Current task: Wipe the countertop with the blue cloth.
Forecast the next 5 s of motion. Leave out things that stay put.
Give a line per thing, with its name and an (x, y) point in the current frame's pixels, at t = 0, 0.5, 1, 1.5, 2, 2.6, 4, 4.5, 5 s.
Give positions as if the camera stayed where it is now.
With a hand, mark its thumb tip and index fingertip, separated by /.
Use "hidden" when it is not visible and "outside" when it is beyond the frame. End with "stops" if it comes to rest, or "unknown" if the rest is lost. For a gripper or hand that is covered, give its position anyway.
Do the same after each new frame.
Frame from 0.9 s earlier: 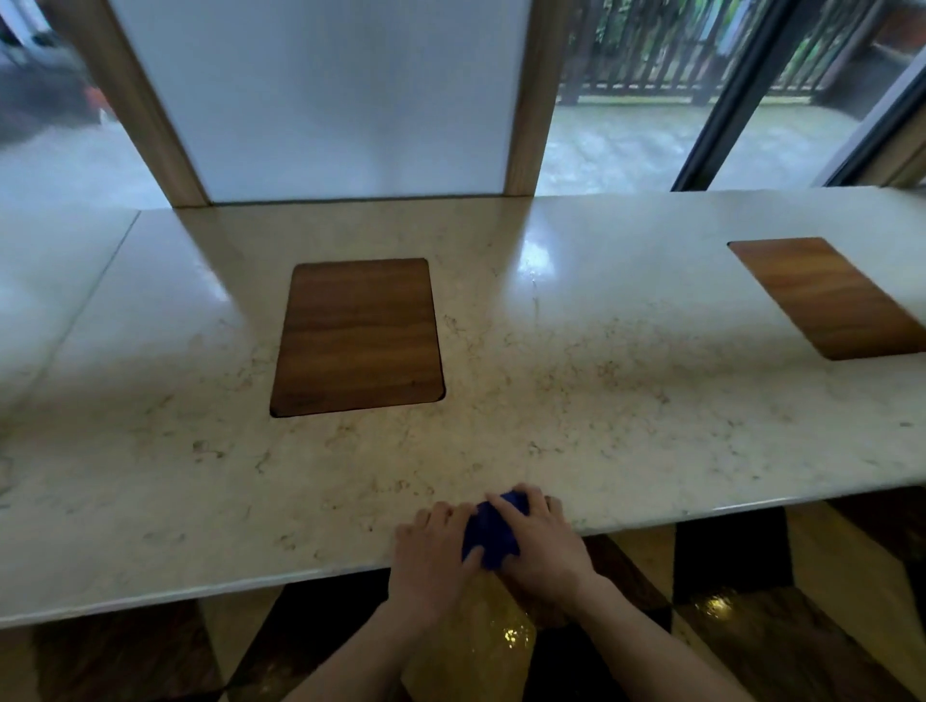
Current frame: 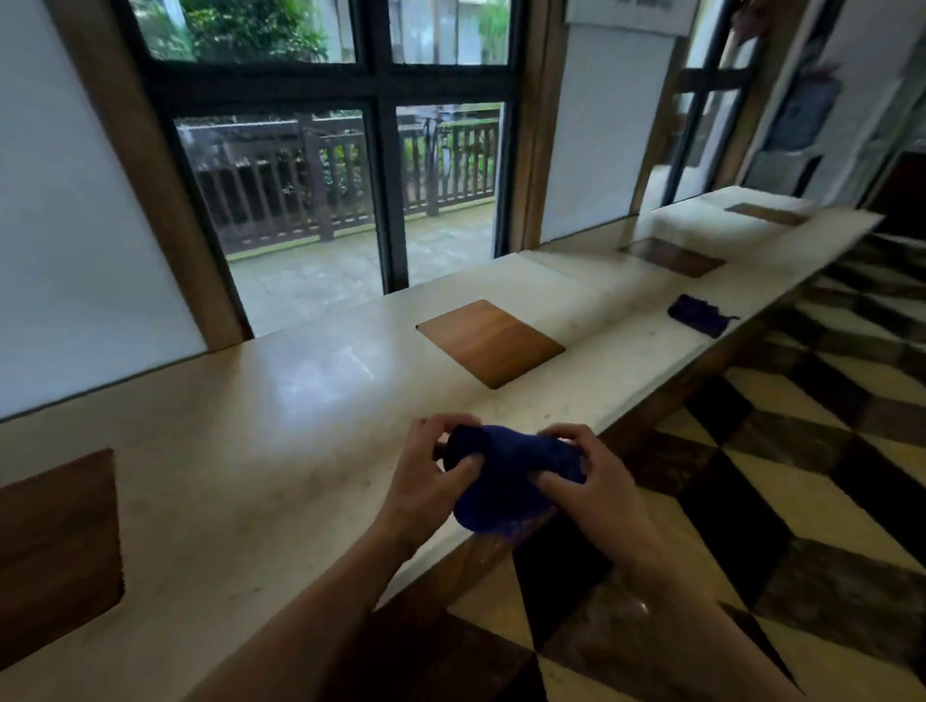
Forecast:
blue cloth: (509, 475) (751, 462) (756, 353) (782, 296) (854, 262) (808, 228) (686, 215) (670, 253) (653, 288)
left hand: (479, 455)/(489, 423) (711, 427)/(716, 398) (719, 325)/(730, 302) (754, 276)/(763, 260) (828, 249)/(831, 232) (785, 220)/(788, 205) (673, 212)/(665, 204) (657, 250)/(648, 245) (639, 287)/(632, 283)
right hand: (543, 474)/(552, 430) (778, 459)/(808, 424) (784, 341)/(808, 313) (805, 289)/(828, 267) (876, 252)/(898, 231) (820, 218)/(834, 203) (687, 206)/(682, 195) (669, 245)/(663, 236) (653, 282)/(645, 274)

